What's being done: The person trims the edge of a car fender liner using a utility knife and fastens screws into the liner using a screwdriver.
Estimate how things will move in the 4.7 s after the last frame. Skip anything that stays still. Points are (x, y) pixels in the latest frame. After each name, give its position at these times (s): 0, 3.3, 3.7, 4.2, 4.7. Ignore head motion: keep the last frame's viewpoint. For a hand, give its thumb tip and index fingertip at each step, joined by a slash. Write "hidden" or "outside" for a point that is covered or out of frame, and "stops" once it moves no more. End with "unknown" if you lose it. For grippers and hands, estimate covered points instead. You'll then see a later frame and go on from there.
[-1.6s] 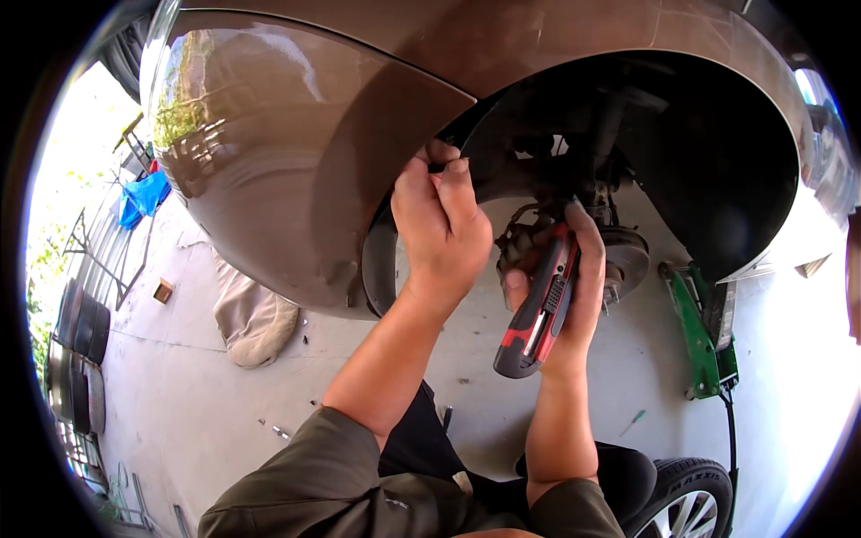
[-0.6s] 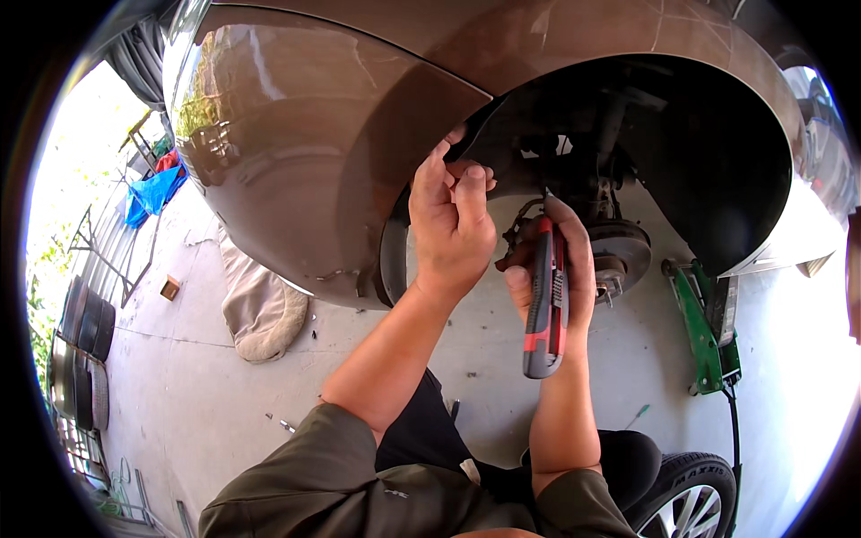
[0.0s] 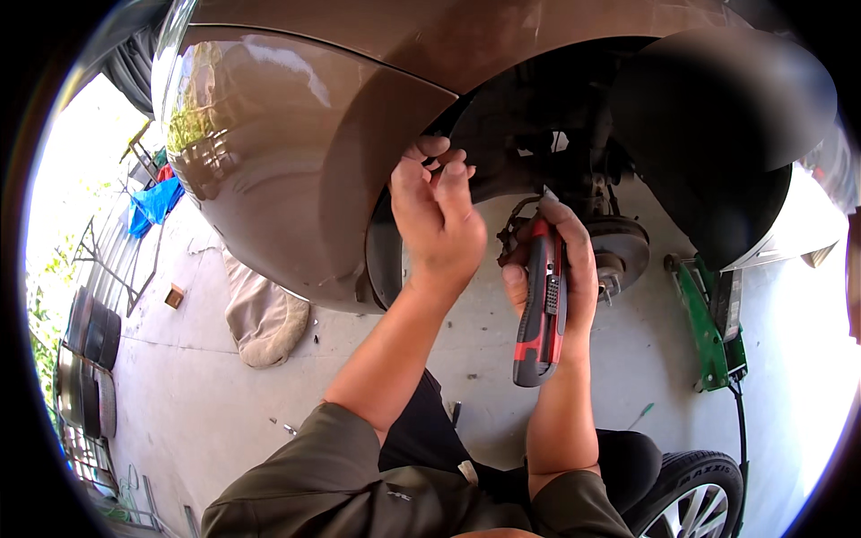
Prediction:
red and black utility knife: (541, 296) (465, 390) stops
left hand: (455, 165)/(447, 146) (375, 120)/(403, 24) (365, 127)/(394, 26) (373, 140)/(408, 35) (367, 135)/(401, 30)
right hand: (500, 264)/(549, 203) (420, 281)/(412, 271) (423, 141)/(408, 131) (402, 140)/(386, 136) (394, 135)/(394, 120)

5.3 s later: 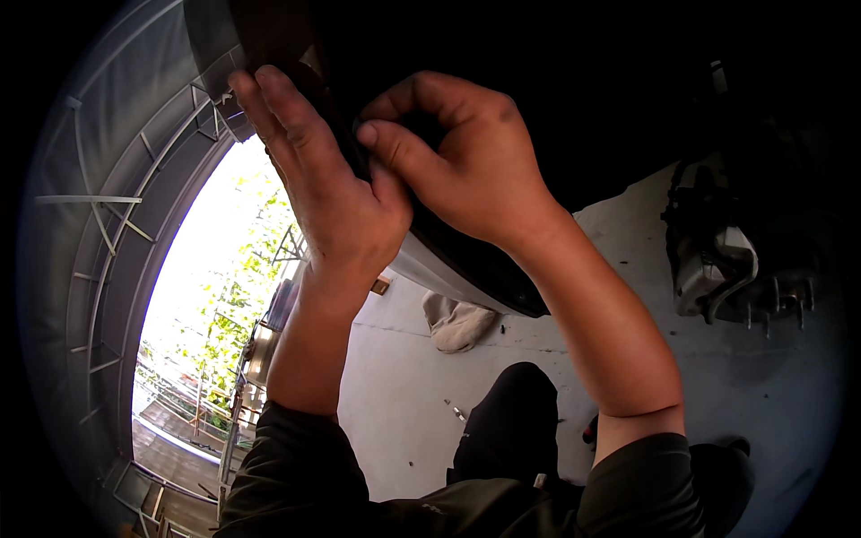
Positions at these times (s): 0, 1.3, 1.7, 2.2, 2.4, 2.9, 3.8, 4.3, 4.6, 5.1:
black-handled socket screwdriver: (604, 444) (604, 444) (604, 444) (601, 441) (586, 379) (527, 149) (503, 158) (505, 131) (498, 137) (506, 130)
left hand: (371, 135)/(265, 67) (345, 133)/(259, 80) unknown
right hand: (371, 135)/(381, 130) (532, 261)/(539, 276) (637, 413)/(645, 421) (600, 434)/(611, 430) (594, 379)/(600, 372) (590, 201)/(606, 137) (547, 214)/(567, 152) (589, 113)/(566, 118) (620, 148)/(597, 97) (595, 124)/(573, 100)

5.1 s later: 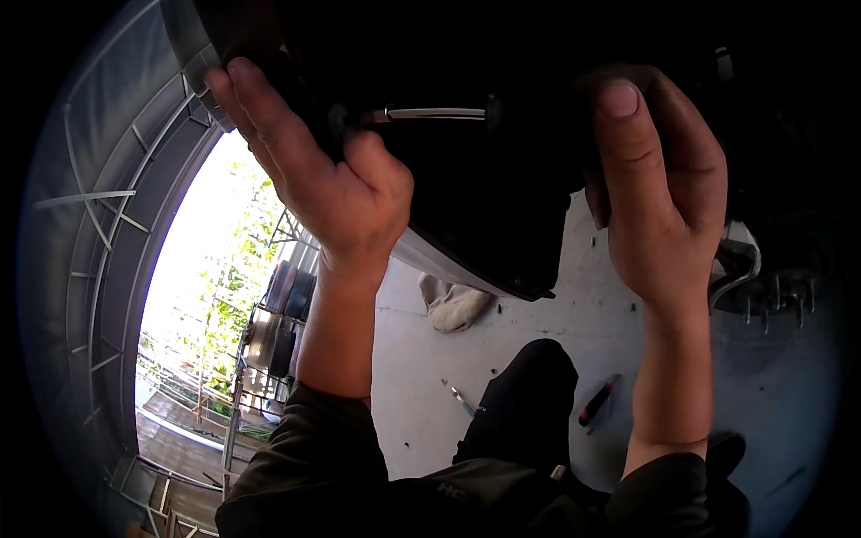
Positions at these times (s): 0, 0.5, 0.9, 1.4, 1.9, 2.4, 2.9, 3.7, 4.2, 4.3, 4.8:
right hand: (595, 112)/(571, 84) (598, 97)/(582, 34) (589, 86)/(576, 24) (592, 115)/(565, 45) (601, 91)/(568, 46) (594, 81)/(578, 31) (579, 105)/(568, 51) (569, 133)/(554, 84) (563, 129)/(545, 105) (557, 115)/(539, 119) (540, 123)/(529, 111)

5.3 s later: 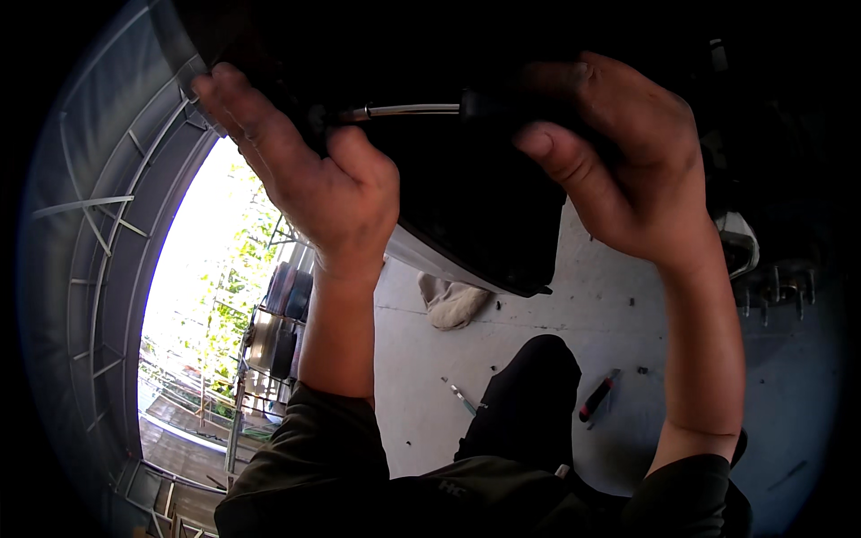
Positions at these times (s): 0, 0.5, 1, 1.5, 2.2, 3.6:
black-handled socket screwdriver: (475, 106) (475, 112) (473, 109) (472, 116) (466, 115) (423, 107)
left hand: (333, 120)/(219, 73) (331, 122)/(218, 74) (329, 124)/(218, 74) (331, 124)/(219, 73) (328, 125)/(214, 78) (314, 138)/(220, 94)
right hand: (516, 141)/(516, 76) (503, 147)/(507, 85) (492, 129)/(492, 91) (479, 129)/(486, 109) (448, 128)/(469, 111) (441, 96)/(484, 122)

